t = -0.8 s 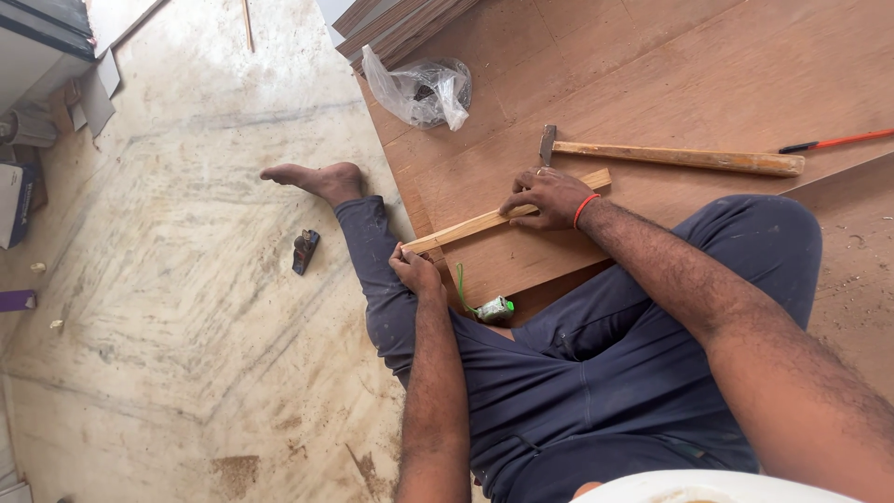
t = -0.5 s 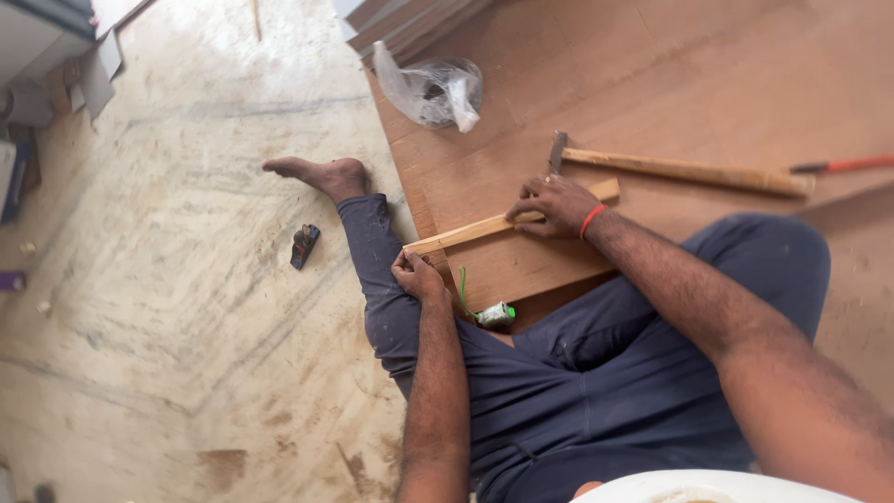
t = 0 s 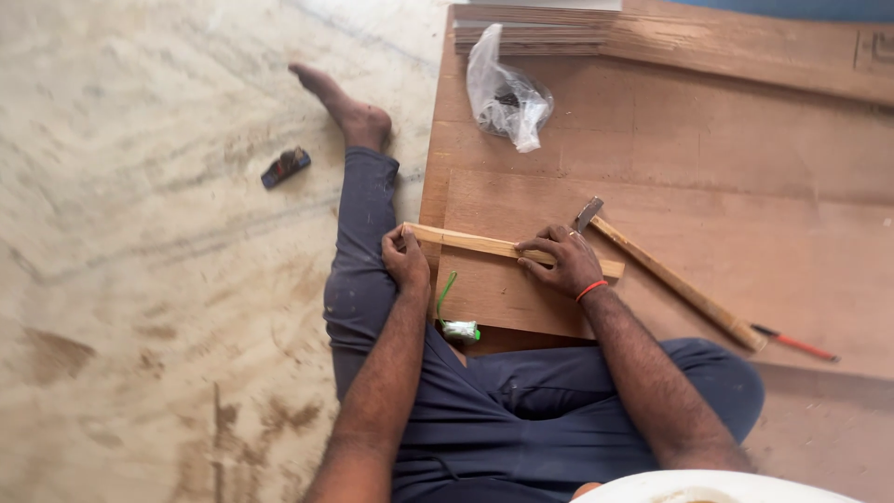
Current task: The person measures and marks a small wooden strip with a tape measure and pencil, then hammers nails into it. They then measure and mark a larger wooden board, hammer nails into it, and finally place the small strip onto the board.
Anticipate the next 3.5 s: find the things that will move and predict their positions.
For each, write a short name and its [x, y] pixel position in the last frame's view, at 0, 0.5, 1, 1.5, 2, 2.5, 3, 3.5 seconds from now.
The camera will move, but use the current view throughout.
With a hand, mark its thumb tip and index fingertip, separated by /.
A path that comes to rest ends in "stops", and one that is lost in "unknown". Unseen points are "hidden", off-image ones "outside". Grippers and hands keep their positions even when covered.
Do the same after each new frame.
left hand: [405, 227]/[404, 227] [408, 218]/[405, 219] [406, 224]/[404, 227] [404, 219]/[403, 219] [405, 225]/[403, 227] [404, 224]/[402, 225] [408, 219]/[406, 220] [446, 159]/[443, 159]

